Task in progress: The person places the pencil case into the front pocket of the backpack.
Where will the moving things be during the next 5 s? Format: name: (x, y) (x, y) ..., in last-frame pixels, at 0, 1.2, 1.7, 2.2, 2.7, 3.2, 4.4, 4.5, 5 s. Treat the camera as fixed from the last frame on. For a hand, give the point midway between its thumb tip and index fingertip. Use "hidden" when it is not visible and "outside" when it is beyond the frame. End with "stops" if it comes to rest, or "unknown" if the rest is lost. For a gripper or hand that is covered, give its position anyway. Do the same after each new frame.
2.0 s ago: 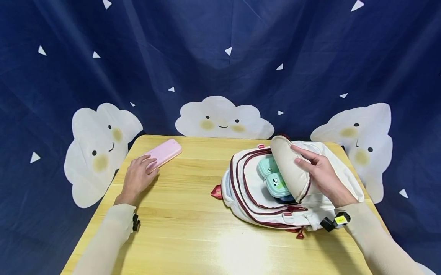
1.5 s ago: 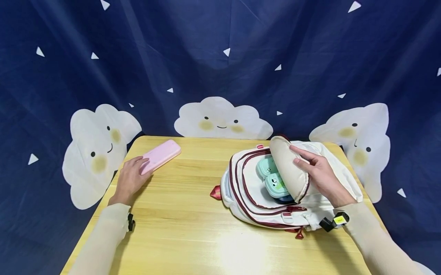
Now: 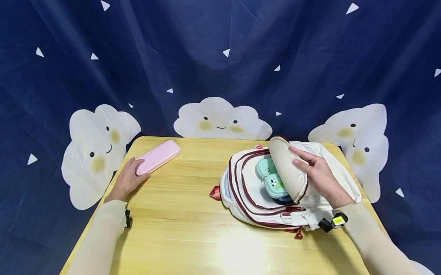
pink pencil case: (157, 157) (157, 158) (160, 158) (165, 159) (176, 158) (189, 157) (214, 161) (216, 161) (224, 162)
left hand: (144, 168) (144, 170) (146, 169) (151, 170) (162, 168) (174, 168) (198, 170) (200, 170) (207, 169)

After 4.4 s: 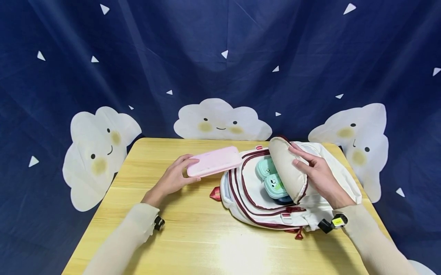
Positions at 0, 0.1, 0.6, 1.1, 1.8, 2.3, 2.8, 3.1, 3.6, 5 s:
pink pencil case: (214, 162) (216, 162) (223, 162) (232, 163) (243, 166) (248, 165) (254, 164) (255, 163) (258, 162) (263, 164)
left hand: (198, 170) (200, 171) (207, 170) (215, 171) (226, 173) (231, 171) (237, 170) (241, 169) (247, 169) (253, 169)

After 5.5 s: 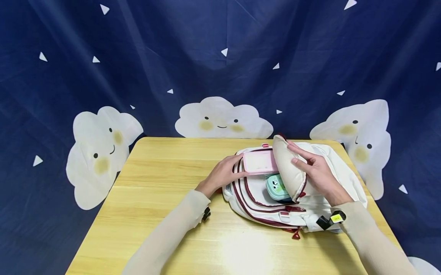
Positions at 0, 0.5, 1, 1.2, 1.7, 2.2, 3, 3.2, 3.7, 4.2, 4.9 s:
left hand: (245, 164) (244, 164) (245, 164) (246, 164) (251, 164) (257, 165) (264, 164) (262, 165) (253, 164) (237, 154) (221, 138)
right hand: (289, 153) (289, 153) (288, 152) (287, 152) (287, 151) (285, 151) (283, 151) (282, 152) (278, 153) (270, 153) (249, 161)

